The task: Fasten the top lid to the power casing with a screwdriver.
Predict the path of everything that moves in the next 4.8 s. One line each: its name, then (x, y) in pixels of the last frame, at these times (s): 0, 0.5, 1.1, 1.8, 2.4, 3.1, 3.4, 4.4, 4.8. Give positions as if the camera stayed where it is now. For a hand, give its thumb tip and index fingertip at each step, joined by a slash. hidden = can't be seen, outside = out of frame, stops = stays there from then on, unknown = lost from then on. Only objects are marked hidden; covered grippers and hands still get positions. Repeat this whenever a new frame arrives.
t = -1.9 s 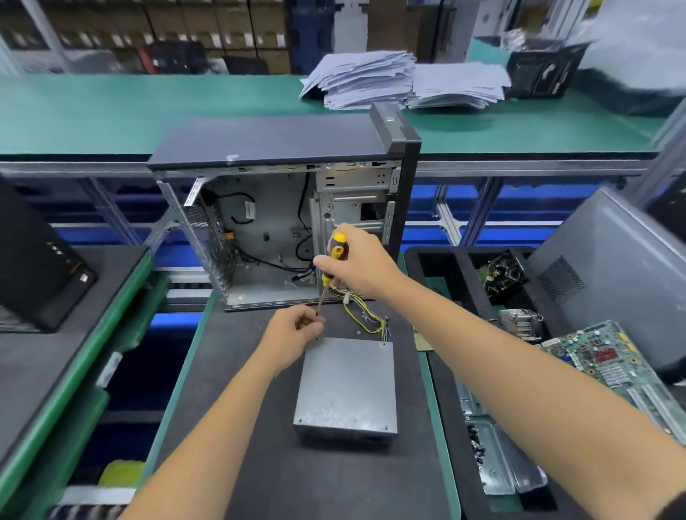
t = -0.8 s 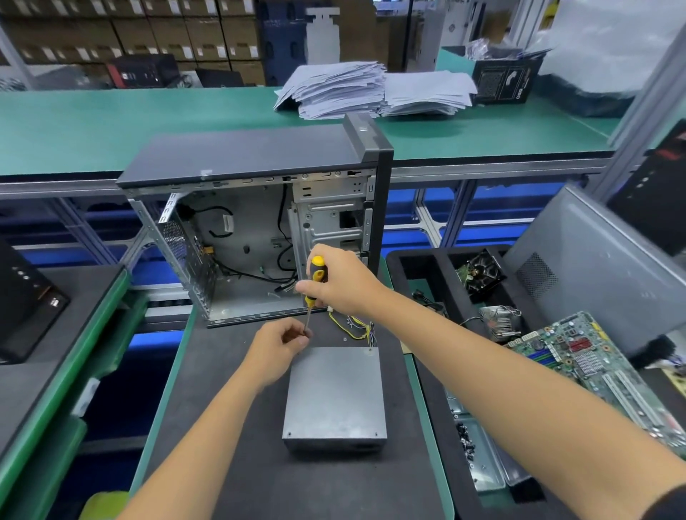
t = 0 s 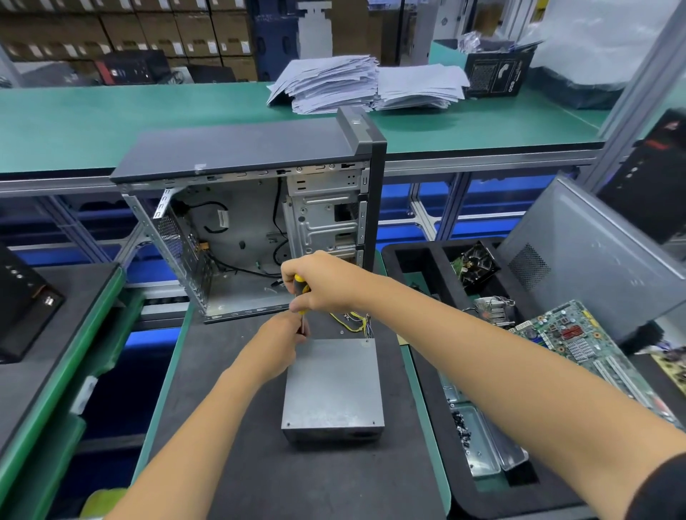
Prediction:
yellow and black screwdriver: (302, 303) (283, 307) (294, 308) (293, 312) (298, 310) (303, 305) (307, 305) (296, 312) (302, 308)
right hand: (292, 305)/(297, 291) (270, 307)/(275, 292) (282, 309)/(288, 296) (273, 305)/(290, 292) (282, 282)/(298, 284) (301, 284)/(309, 286) (305, 284)/(311, 288) (281, 296)/(298, 290) (302, 291)/(309, 292)

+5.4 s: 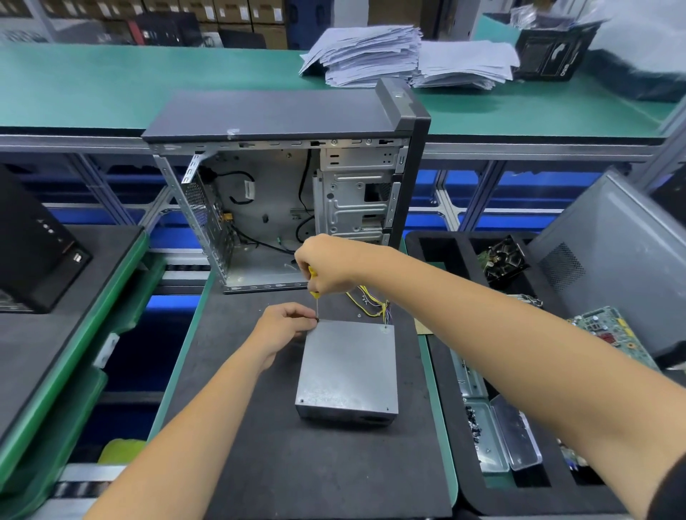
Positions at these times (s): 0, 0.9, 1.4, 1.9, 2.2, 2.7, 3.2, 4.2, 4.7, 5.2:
right hand: (315, 280)/(316, 273) (299, 275)/(317, 272) (296, 279)/(310, 271) (298, 267)/(315, 266) (317, 276)/(312, 274) (323, 277)/(318, 278) (316, 275)/(318, 275) (302, 268)/(324, 267) (307, 275)/(313, 267) (318, 276)/(320, 274)

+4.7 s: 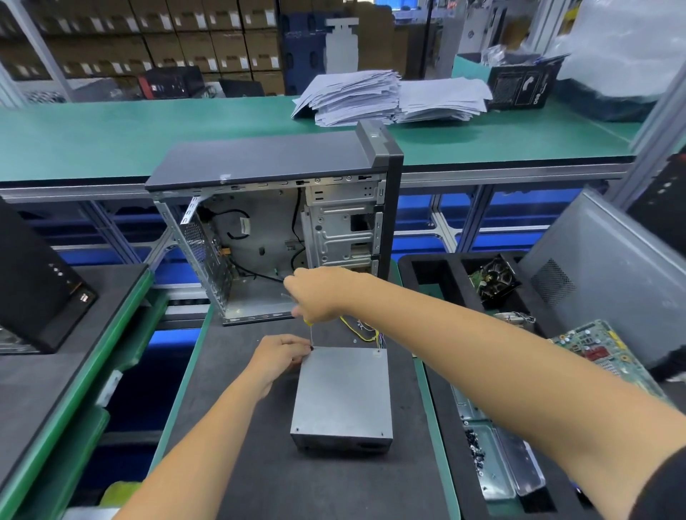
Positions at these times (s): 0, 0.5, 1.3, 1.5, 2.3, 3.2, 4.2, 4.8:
yellow and black screwdriver: (309, 319) (308, 321) (310, 322) (308, 324) (304, 326) (343, 296) (355, 291) (348, 293)
small black screw: (312, 347) (312, 348) (312, 350) (312, 351) (312, 351) (310, 362) stops
left hand: (307, 350)/(312, 347) (306, 349)/(311, 347) (305, 352)/(312, 351) (306, 354)/(312, 352) (312, 356)/(312, 350) (330, 344)/(323, 349) (342, 323)/(348, 324) (343, 335)/(344, 332)
right hand: (297, 303)/(303, 296) (307, 304)/(309, 302) (302, 302)/(313, 298) (305, 311)/(305, 304) (284, 308)/(301, 301) (341, 297)/(350, 293) (350, 287)/(363, 282) (339, 283)/(356, 279)

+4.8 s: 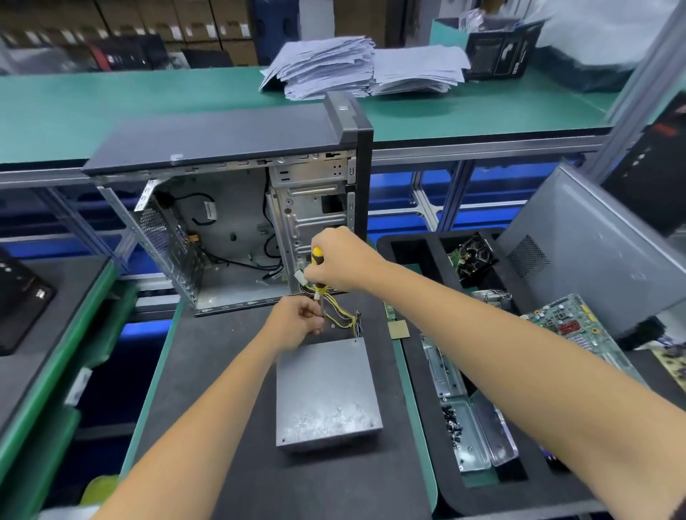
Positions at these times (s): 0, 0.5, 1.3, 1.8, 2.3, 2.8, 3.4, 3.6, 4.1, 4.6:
yellow and black screwdriver: (319, 280) (336, 284) (361, 290) (362, 302) (359, 309) (354, 313) stops
left hand: (318, 322)/(320, 319) (336, 331)/(335, 326) (350, 328)/(361, 324) (356, 336)/(368, 330) (355, 339)/(359, 333) (352, 341)/(359, 339) stops
right hand: (310, 269)/(327, 264) (325, 273)/(346, 263) (348, 273)/(368, 271) (352, 287)/(371, 284) (348, 295)/(361, 293) (338, 292)/(346, 289) (348, 303)/(345, 292) (343, 285)/(348, 286) (332, 282)/(347, 282) (332, 290)/(342, 285)

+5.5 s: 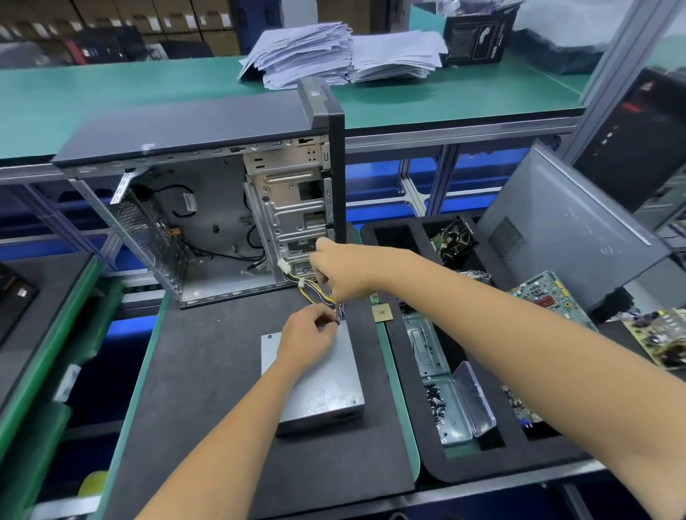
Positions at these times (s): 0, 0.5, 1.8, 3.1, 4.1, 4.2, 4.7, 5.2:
yellow and black screwdriver: (333, 297) (333, 296) (331, 300) (333, 301) (319, 274) (322, 278) (338, 293) hidden
left hand: (332, 325)/(340, 322) (333, 325)/(339, 323) (334, 325)/(340, 323) (334, 326)/(341, 323) (318, 311)/(315, 317) (303, 310)/(310, 316) (329, 321)/(332, 316) (321, 310)/(326, 310)
right hand: (332, 282)/(333, 277) (333, 279)/(332, 278) (321, 279)/(324, 274) (328, 286)/(323, 279) (318, 261)/(316, 264) (323, 267)/(321, 274) (334, 278)/(332, 270) (341, 272)/(341, 271)

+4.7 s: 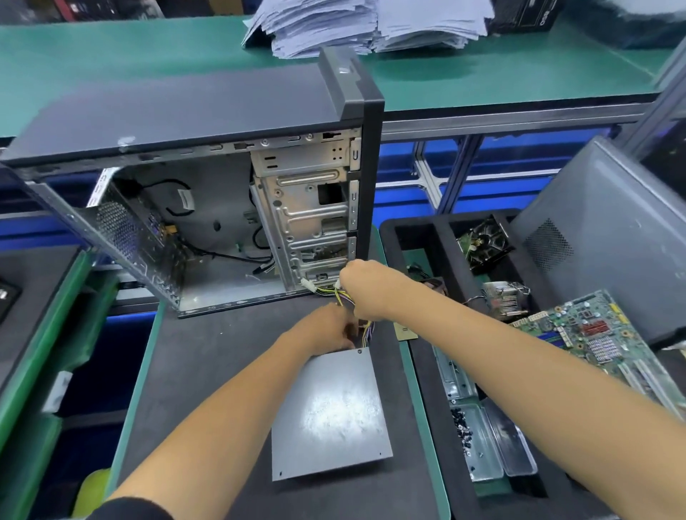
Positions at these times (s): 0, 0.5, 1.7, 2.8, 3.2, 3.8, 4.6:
yellow and black screwdriver: (362, 319) hidden (253, 386) (253, 494) (258, 499) (257, 485) (257, 483)
small black screw: hidden hidden (263, 413) (283, 479) stops
left hand: (348, 342)/(351, 335) (338, 329)/(345, 330) (266, 421)/(270, 421) (280, 478)/(281, 483) (277, 480)/(277, 481) (277, 483)/(276, 485) (276, 485)/(276, 482)
right hand: (356, 299)/(357, 293) (365, 291)/(366, 291) (225, 359)/(254, 351) (232, 484)/(238, 468) (246, 485)/(243, 476) (260, 462)/(250, 459) (244, 469)/(239, 447)

